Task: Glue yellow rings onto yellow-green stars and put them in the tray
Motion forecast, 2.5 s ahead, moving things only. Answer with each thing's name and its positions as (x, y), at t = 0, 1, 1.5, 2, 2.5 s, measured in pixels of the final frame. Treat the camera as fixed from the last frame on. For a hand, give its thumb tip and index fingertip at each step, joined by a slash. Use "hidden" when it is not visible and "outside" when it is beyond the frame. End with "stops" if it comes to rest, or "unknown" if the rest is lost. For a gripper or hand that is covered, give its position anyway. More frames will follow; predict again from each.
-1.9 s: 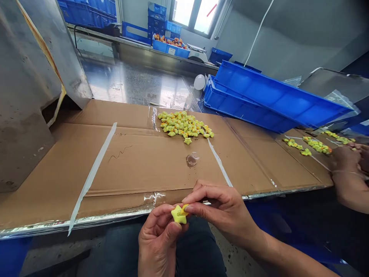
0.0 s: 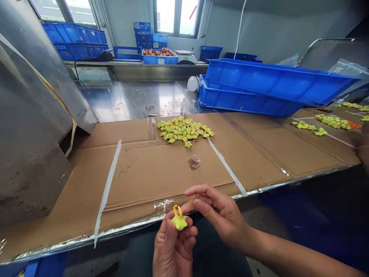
yellow-green star: (179, 222) (176, 226) (180, 233) (182, 241) (179, 233)
yellow ring: (178, 212) (179, 234) (188, 233) (187, 233) (177, 222)
left hand: (177, 220)/(177, 210) (184, 233)/(166, 219) (192, 238)/(175, 226) (195, 243)/(175, 227) (174, 232)/(178, 224)
right hand: (196, 201)/(187, 195) (214, 225)/(206, 222) (217, 255)/(203, 243) (211, 250)/(193, 239) (192, 243)/(191, 213)

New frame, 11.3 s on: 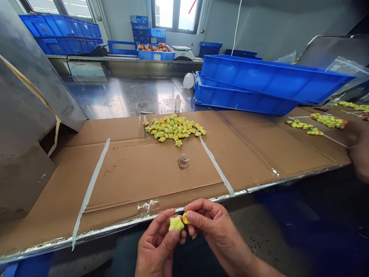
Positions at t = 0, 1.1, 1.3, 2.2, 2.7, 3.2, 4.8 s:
yellow-green star: (176, 224) (177, 225) (177, 224) (177, 226) (191, 231) (190, 231) hidden
yellow ring: (186, 219) (185, 221) (186, 221) (187, 225) (204, 227) (204, 226) (182, 155)
left hand: (182, 229)/(176, 213) (176, 223)/(178, 214) (175, 221)/(179, 213) (178, 221)/(180, 214) (197, 232)/(190, 218) (196, 231)/(190, 217) unknown
right hand: (187, 212)/(185, 213) (186, 213)/(186, 217) (186, 214)/(187, 218) (187, 216)/(187, 223) (200, 223)/(196, 223) (202, 223)/(194, 222) (183, 153)/(183, 156)

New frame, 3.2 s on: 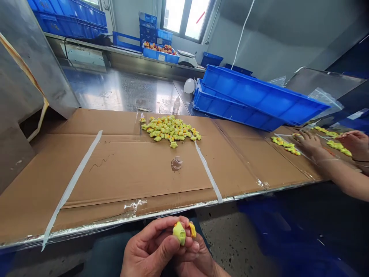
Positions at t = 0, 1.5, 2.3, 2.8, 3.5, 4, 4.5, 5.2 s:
yellow-green star: (179, 233) hidden (167, 214) (167, 214) (167, 214) (167, 208) stops
yellow ring: (193, 229) (177, 156) (178, 157) (177, 158) (182, 158) (184, 151) (182, 155) (186, 157)
right hand: (190, 226)/(183, 224) (178, 154)/(177, 157) (179, 154)/(177, 157) (179, 155)/(177, 158) (182, 154)/(182, 156) (184, 148)/(184, 149) (181, 152)/(182, 154) (187, 152)/(185, 155)

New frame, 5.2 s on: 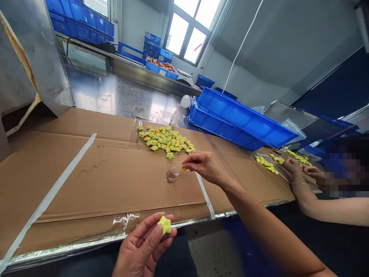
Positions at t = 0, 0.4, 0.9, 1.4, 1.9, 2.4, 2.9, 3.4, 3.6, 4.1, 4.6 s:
yellow-green star: (164, 225) (164, 227) (164, 227) (161, 228) (161, 234) (161, 235) (162, 240) (163, 242) (161, 233) (158, 234) (160, 247)
yellow ring: (183, 169) (177, 168) (182, 169) (180, 210) (168, 222) (165, 226) (164, 234) (164, 234) (165, 224) (162, 222) (164, 234)
left hand: (170, 225)/(164, 214) (169, 226)/(164, 216) (169, 226)/(164, 216) (167, 228)/(160, 214) (163, 232)/(161, 219) (164, 233)/(160, 220) (164, 237)/(161, 227) (166, 237)/(162, 228) (163, 233)/(157, 219) (165, 235)/(159, 218) (165, 250)/(163, 232)
right hand: (184, 165)/(182, 167) (178, 165)/(176, 169) (182, 165)/(180, 169) (181, 204)/(181, 203) (169, 219)/(168, 219) (165, 224)/(165, 223) (164, 232)/(162, 231) (167, 236)/(163, 236) (163, 227)/(161, 222) (177, 201)/(166, 193) (184, 224)/(170, 216)

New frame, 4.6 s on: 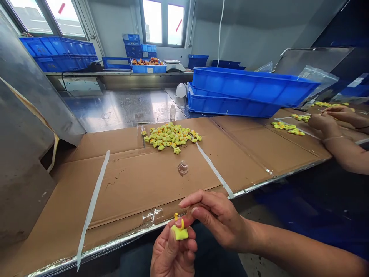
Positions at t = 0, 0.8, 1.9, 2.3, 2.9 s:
yellow-green star: (180, 232) (180, 238) (177, 234) (176, 238) (172, 246)
yellow ring: (179, 221) (179, 226) (181, 221) (184, 237) (182, 254)
left hand: (185, 233)/(181, 219) (187, 236)/(184, 222) (181, 237)/(175, 229) (171, 238)/(174, 237) (179, 260)/(173, 257)
right hand: (192, 210)/(180, 206) (196, 215)/(179, 211) (204, 234)/(186, 227) (214, 249)/(198, 243) (214, 276)/(192, 266)

